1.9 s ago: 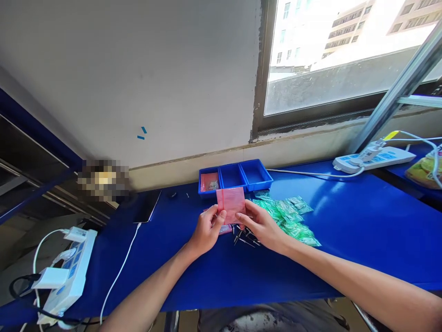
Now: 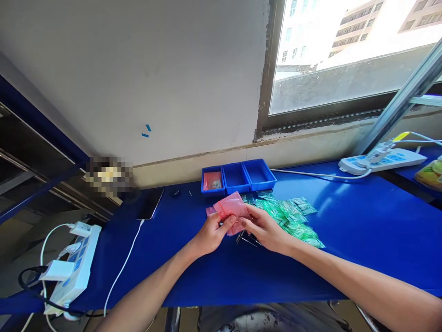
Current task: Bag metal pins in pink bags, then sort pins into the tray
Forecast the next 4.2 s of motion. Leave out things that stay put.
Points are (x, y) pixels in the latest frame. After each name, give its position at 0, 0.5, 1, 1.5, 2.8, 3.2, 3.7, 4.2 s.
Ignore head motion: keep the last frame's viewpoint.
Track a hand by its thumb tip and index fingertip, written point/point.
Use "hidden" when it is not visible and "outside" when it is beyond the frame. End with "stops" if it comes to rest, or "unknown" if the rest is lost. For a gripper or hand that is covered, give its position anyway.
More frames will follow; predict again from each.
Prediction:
pink zip bag: (232, 210) (232, 210) (231, 208) (229, 205) (226, 203) (227, 205) (229, 203) (230, 202)
left hand: (236, 217)/(242, 217) (237, 214)/(242, 219) (233, 215)/(235, 212) (231, 212)/(232, 211) (228, 210)/(227, 214) (229, 212)/(229, 213) (226, 209)/(227, 211) (223, 207)/(222, 212)
right hand: (238, 218)/(232, 217) (239, 217)/(234, 216) (238, 215)/(239, 218) (239, 212)/(238, 211) (242, 210)/(239, 210) stops

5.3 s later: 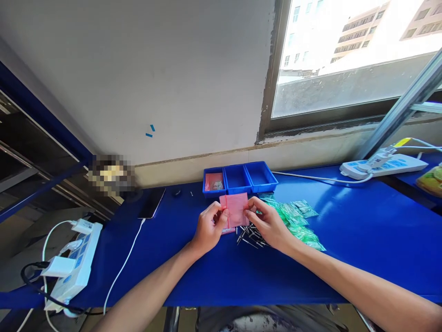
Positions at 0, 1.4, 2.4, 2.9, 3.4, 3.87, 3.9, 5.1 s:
pink zip bag: (235, 209) (234, 209) (234, 208) (234, 205) (235, 206) (235, 207) (235, 207) (237, 198)
left hand: (228, 211)/(226, 217) (228, 210)/(226, 217) (227, 210)/(225, 217) (226, 208)/(225, 206) (224, 209)/(232, 204) (229, 209)/(224, 218) (228, 209)/(224, 218) (226, 210)/(234, 205)
right hand: (245, 209)/(247, 214) (247, 206)/(245, 207) (247, 207)/(245, 206) (249, 205)/(244, 207) (246, 209)/(243, 205) (246, 207)/(247, 210) (245, 207)/(247, 210) (248, 202)/(249, 200)

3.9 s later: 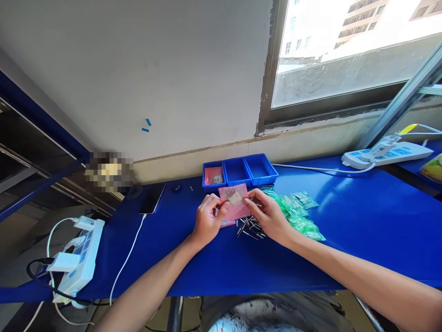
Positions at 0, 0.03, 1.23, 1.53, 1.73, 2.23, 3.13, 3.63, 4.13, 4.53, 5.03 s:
pink zip bag: (234, 202) (234, 202) (236, 193) (237, 193) (237, 193) (237, 196) stops
left hand: (228, 204)/(224, 213) (228, 204)/(223, 213) (225, 205)/(233, 199) (228, 206)/(233, 200) (228, 206)/(233, 200) (229, 207)/(232, 195) (229, 207)/(229, 203) (226, 205)/(227, 206) (227, 205)/(225, 208) (228, 205)/(226, 204) (226, 205)/(224, 197)
right hand: (245, 201)/(246, 204) (245, 201)/(246, 204) (247, 197)/(249, 194) (248, 198)/(251, 188) (248, 197)/(250, 189) (251, 201)/(244, 199) (243, 205)/(242, 203) stops

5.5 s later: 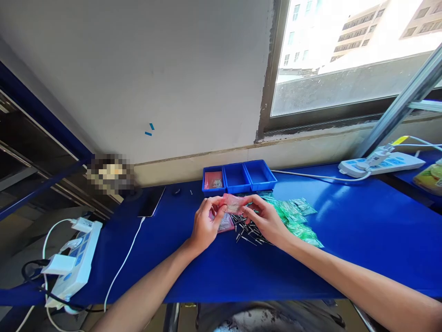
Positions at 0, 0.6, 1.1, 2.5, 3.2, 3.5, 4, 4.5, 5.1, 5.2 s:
pink zip bag: (235, 204) (235, 205) (241, 210) (230, 206) (219, 188) (213, 184) (212, 182) (215, 188) (212, 179) (212, 178)
left hand: (225, 207)/(224, 200) (227, 207)/(224, 213) (223, 214)/(234, 210) (224, 202)/(222, 192) (214, 195)/(217, 189) (210, 192)/(210, 180) (210, 193)/(208, 176) (211, 191)/(212, 187) (216, 195)/(208, 176) (216, 195)/(206, 175)
right hand: (241, 207)/(241, 206) (244, 203)/(244, 206) (246, 200)/(247, 201) (248, 200)/(238, 207) (243, 203)/(235, 200) stops

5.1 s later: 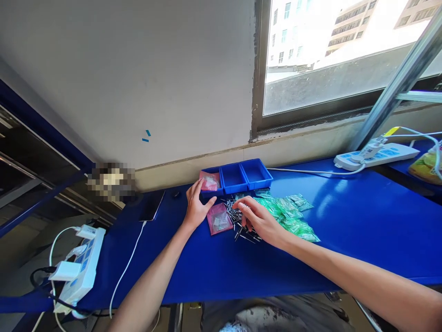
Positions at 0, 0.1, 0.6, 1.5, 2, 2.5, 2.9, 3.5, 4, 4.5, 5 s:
left hand: (214, 197)/(205, 179) (214, 197)/(203, 178) (217, 200)/(210, 181) (215, 200)/(213, 184) (225, 210)/(229, 202) (227, 213)/(227, 204) (227, 214)/(227, 204) (223, 214)/(227, 203) (219, 213)/(226, 204) (219, 211)/(226, 205) (229, 216)/(229, 207)
right hand: (239, 204)/(234, 210) (238, 204)/(234, 210) (238, 205)/(234, 211) (234, 214)/(232, 220) (234, 222)/(231, 222) (234, 222)/(230, 219) (236, 222)/(230, 215) (235, 231)/(229, 211) (235, 227)/(231, 211) (238, 223)/(230, 211) (241, 219)/(232, 210)

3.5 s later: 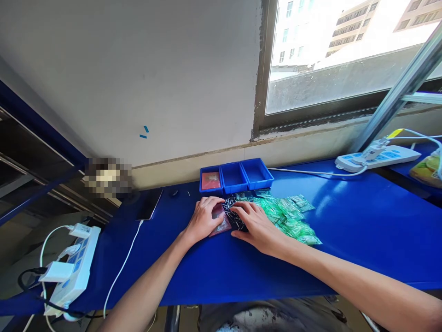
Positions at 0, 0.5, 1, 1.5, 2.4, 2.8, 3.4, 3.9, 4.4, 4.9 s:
pink zip bag with silvery contents: (220, 220) (219, 220) (219, 221) (219, 221) (217, 223) (217, 223) (221, 223) (224, 221) (225, 205) (231, 207)
left hand: (222, 214)/(226, 203) (218, 213)/(225, 204) (219, 211)/(226, 205) (228, 216)/(228, 207) (217, 206)/(218, 202) (213, 207)/(219, 202) (219, 207)/(226, 203) (219, 213)/(228, 207) (225, 205)/(221, 199) (228, 210)/(226, 210)
right hand: (234, 231)/(229, 211) (234, 227)/(231, 211) (238, 224)/(230, 211) (241, 219)/(232, 210) (241, 219)/(234, 211) (241, 219)/(233, 212) (234, 222)/(228, 217) (233, 228)/(222, 223) (242, 213)/(229, 204) (243, 208)/(243, 203)

